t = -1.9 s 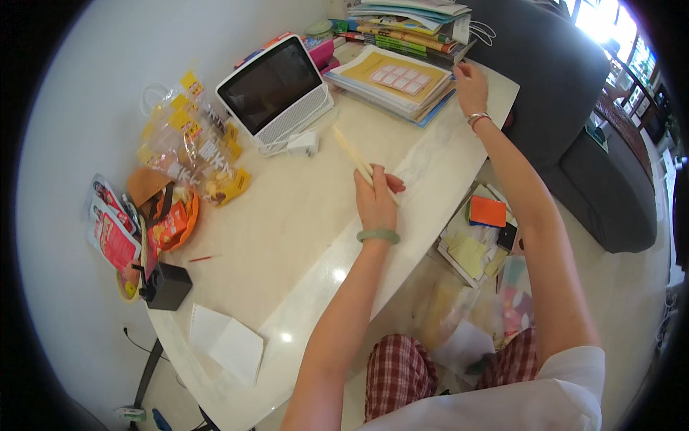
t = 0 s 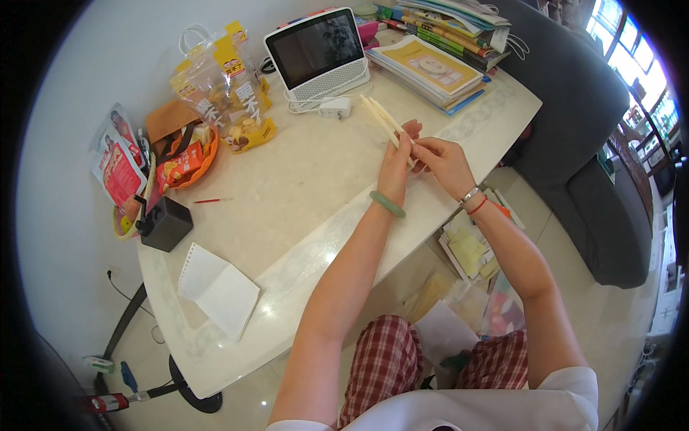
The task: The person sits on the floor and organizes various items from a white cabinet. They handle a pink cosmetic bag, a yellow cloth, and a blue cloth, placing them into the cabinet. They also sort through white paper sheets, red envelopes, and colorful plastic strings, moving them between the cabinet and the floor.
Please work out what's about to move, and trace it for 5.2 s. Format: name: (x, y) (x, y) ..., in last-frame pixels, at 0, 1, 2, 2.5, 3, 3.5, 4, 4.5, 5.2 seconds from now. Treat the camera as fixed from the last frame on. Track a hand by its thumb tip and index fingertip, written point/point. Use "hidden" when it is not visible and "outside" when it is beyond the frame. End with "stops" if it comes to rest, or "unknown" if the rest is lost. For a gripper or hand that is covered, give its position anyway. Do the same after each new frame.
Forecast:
cream-colored pens: (388, 124) (448, 59) (421, 66) (420, 66) (402, 74) stops
white spiral notepad: (219, 291) (219, 291) (219, 291) (219, 291) (219, 291) (225, 284) (251, 207) (221, 235) (216, 205)
black box-shaped pencil sharpener: (165, 224) (165, 224) (165, 224) (165, 224) (165, 224) (165, 224) (165, 224) (177, 219) (194, 211)
left hand: (400, 131)/(414, 124) (417, 136)/(404, 125) (422, 136)/(408, 124) (436, 133)/(420, 122) (437, 139)/(425, 126) (441, 138)/(430, 126) (449, 224)/(453, 207) (178, 230)/(165, 187) (195, 223)/(173, 184)
right hand: (414, 147)/(410, 147) (458, 67)/(462, 70) (430, 79)/(439, 73) (437, 74)/(445, 72) (338, 128)/(337, 124) (251, 256)/(243, 248) (299, 195)/(289, 191) (255, 237)/(249, 225) (222, 249)/(217, 241)

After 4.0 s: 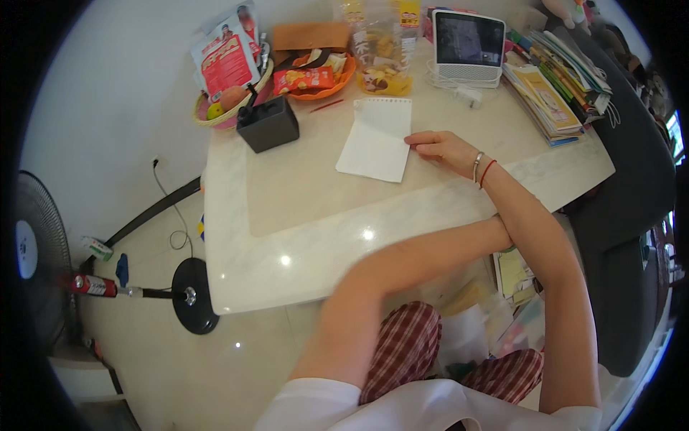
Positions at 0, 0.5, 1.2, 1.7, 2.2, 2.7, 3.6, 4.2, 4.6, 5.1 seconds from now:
white spiral notepad: (378, 140) (333, 153) (338, 125) (333, 136) hidden hidden hidden hidden hidden hidden
black box-shaped pencil sharpener: (268, 124) (283, 123) (305, 123) (298, 120) stops
translucent folder of yellow papers: (475, 307) (475, 307) (475, 307) (475, 307) (475, 307) (477, 318) (479, 307) (490, 281) stops
empty clear plastic pouch: (525, 333) (525, 333) (525, 333) (525, 333) (525, 333) (525, 333) (522, 351) hidden hidden hidden
white paper sheet: (463, 334) (463, 334) (463, 334) (463, 334) (463, 334) (445, 343) (450, 350) stops
looped beige cords: hidden hidden hidden hidden hidden hidden (477, 368) (472, 366) (473, 374) (440, 383)
left hand: (525, 234)/(532, 221) (276, 135)/(282, 89) (300, 135)/(293, 90) (320, 122)/(327, 86) (431, 317)/(445, 309) (489, 309)/(506, 292) (475, 310)/(481, 313) (484, 288)/(496, 280) (485, 331)/(496, 324) (447, 386)/(441, 389)
right hand: (419, 151)/(407, 145) (359, 172)/(356, 158) (320, 169)/(315, 161) (324, 252)/(322, 235) (426, 335)/(425, 320) (456, 381)/(461, 375) (532, 360)/(532, 358) (484, 379)/(486, 378) (477, 387)/(477, 386) (468, 379)/(469, 377)

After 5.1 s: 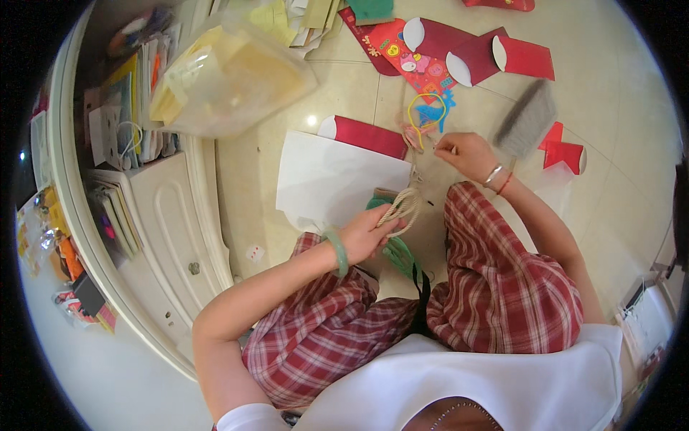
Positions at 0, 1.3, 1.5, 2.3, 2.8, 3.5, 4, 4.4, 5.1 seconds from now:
looped beige cords: (402, 210) (289, 259) hidden hidden hidden hidden hidden hidden hidden
blue deer cutout: (435, 111) (459, 156) (433, 176) (503, 223) (533, 128) (476, 164) (424, 194) (405, 210) (465, 187)
pink string: (416, 134) (416, 134) (416, 134) (463, 182) (436, 150) (394, 159) (370, 158) (351, 179) (350, 159)
yellow string: (426, 110) (426, 110) (426, 110) (446, 189) (378, 147) (432, 122) (427, 116) (427, 116) (436, 148)
left hand: (398, 221)/(403, 226) (291, 263)/(294, 262) (299, 285)/(298, 281) (446, 188)/(453, 162) (379, 164)/(396, 165) (377, 181)/(383, 184) (319, 168)/(346, 176) (315, 161)/(344, 177) (275, 160)/(282, 172)
right hand: (436, 155)/(438, 149) (472, 151)/(469, 149) (440, 155)/(436, 146) (487, 171)/(485, 168) (520, 105)/(508, 104) (488, 139)/(467, 131) (434, 173)/(424, 160) (371, 200)/(348, 168) (436, 143)/(439, 141)

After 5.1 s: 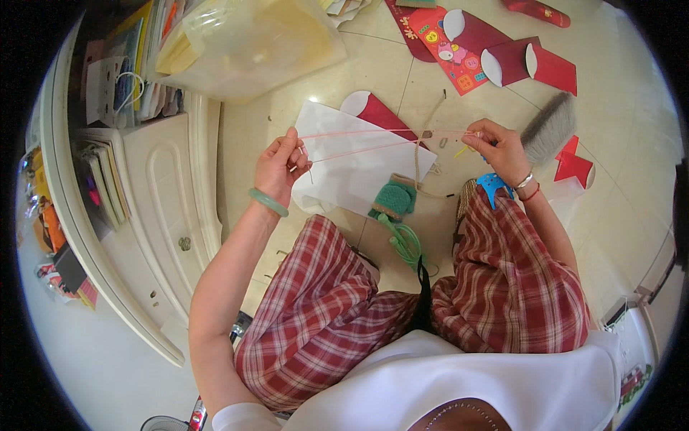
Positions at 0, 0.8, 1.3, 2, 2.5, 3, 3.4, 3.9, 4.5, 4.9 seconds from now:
blue deer cutout: (494, 186) (558, 152) (494, 165) (476, 187) (450, 235) (400, 183) (416, 162) (287, 219) (275, 190) (273, 189)
pink string: (371, 141) (315, 140) (324, 140) (344, 132) (311, 140) (286, 173) (284, 177) (259, 207) (205, 243) (252, 257)
yellow string: (467, 142) (525, 108) (422, 124) (376, 152) (293, 174) (292, 226) (254, 217) (235, 183) (211, 237) (246, 246)
white cabinet drawer: (174, 213) (174, 213) (174, 213) (174, 213) (174, 213) (174, 213) (174, 213) (174, 213) (183, 234) (221, 233)
left hand: (292, 129)/(298, 144) (240, 145)/(244, 139) (290, 130)/(308, 124) (350, 147)/(366, 141) (262, 142)/(275, 144) (237, 187)/(245, 192) (211, 194)/(214, 192) (226, 196)/(241, 185) (186, 243)/(196, 237) (224, 253)/(235, 242)
right hand: (467, 137)/(469, 136) (548, 107)/(541, 119) (456, 120)/(449, 139) (434, 139)/(422, 136) (410, 195)/(414, 193) (324, 187)/(290, 149) (335, 170)/(357, 171) (230, 213)/(250, 219) (242, 162)/(246, 161) (256, 164)/(257, 161)

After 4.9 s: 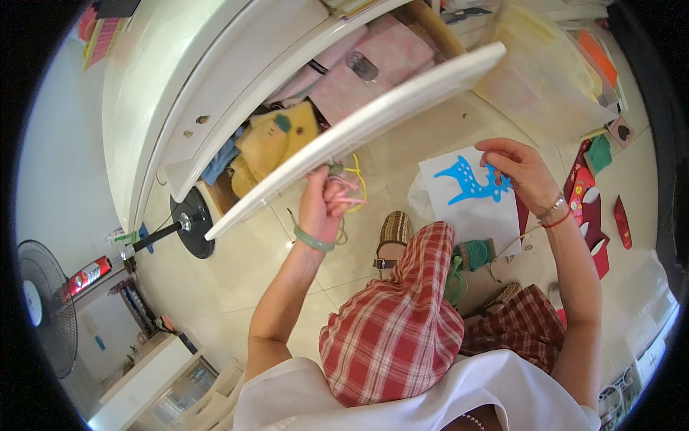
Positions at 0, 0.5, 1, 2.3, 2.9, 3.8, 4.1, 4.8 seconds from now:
blue deer cutout: (472, 181) (504, 140) (526, 95) hidden hidden hidden hidden hidden
pink string: (343, 194) (327, 247) (301, 138) (454, 47) (456, 40) hidden hidden hidden
yellow string: (358, 183) (345, 222) (320, 110) (428, 39) (445, 32) hidden hidden hidden
white cabinet drawer: (344, 145) (352, 154) (352, 154) (352, 154) (352, 154) (318, 66) (297, 85) (297, 85)
green jump rope: (455, 282) (455, 282) (455, 282) (455, 282) (455, 282) (455, 282) (447, 290) (506, 260)
left hand: (321, 164)/(339, 166) (317, 199)/(335, 213) (302, 100)/(332, 122) (437, 72)/(450, 31) (431, 64)/(441, 34) (401, 113)/(424, 87) (418, 185)/(425, 172) (506, 228)/(498, 234)
right hand: (491, 156)/(479, 149) (543, 130)/(527, 117) (553, 116)/(541, 98) (556, 215)/(551, 207) (488, 267)/(488, 251) (492, 290)/(491, 277) (450, 309)/(434, 297) (518, 271)/(517, 259)

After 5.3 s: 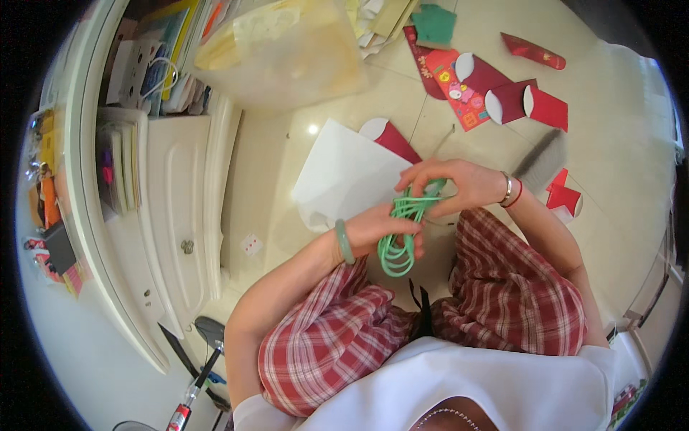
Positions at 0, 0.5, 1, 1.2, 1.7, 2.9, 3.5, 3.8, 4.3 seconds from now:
green jump rope: (404, 230) (432, 231) (380, 169) (369, 159) (388, 151) (344, 152) (278, 190) (247, 209) (230, 173)
left hand: (425, 221)/(425, 230) (444, 225)/(437, 251) (382, 153)/(389, 170) (364, 140)/(398, 152) (386, 167)/(379, 170) (325, 168)/(346, 169) (272, 212)/(272, 191) (228, 245)/(247, 215) (192, 249)/(205, 235)
right hand: (430, 199)/(423, 190) (457, 139)/(406, 170) (437, 186)/(430, 176) (441, 173)/(431, 168) (444, 210)/(438, 198) (373, 167)/(369, 137) (279, 228)/(283, 207) (268, 238)/(252, 209) (256, 194)/(234, 171)

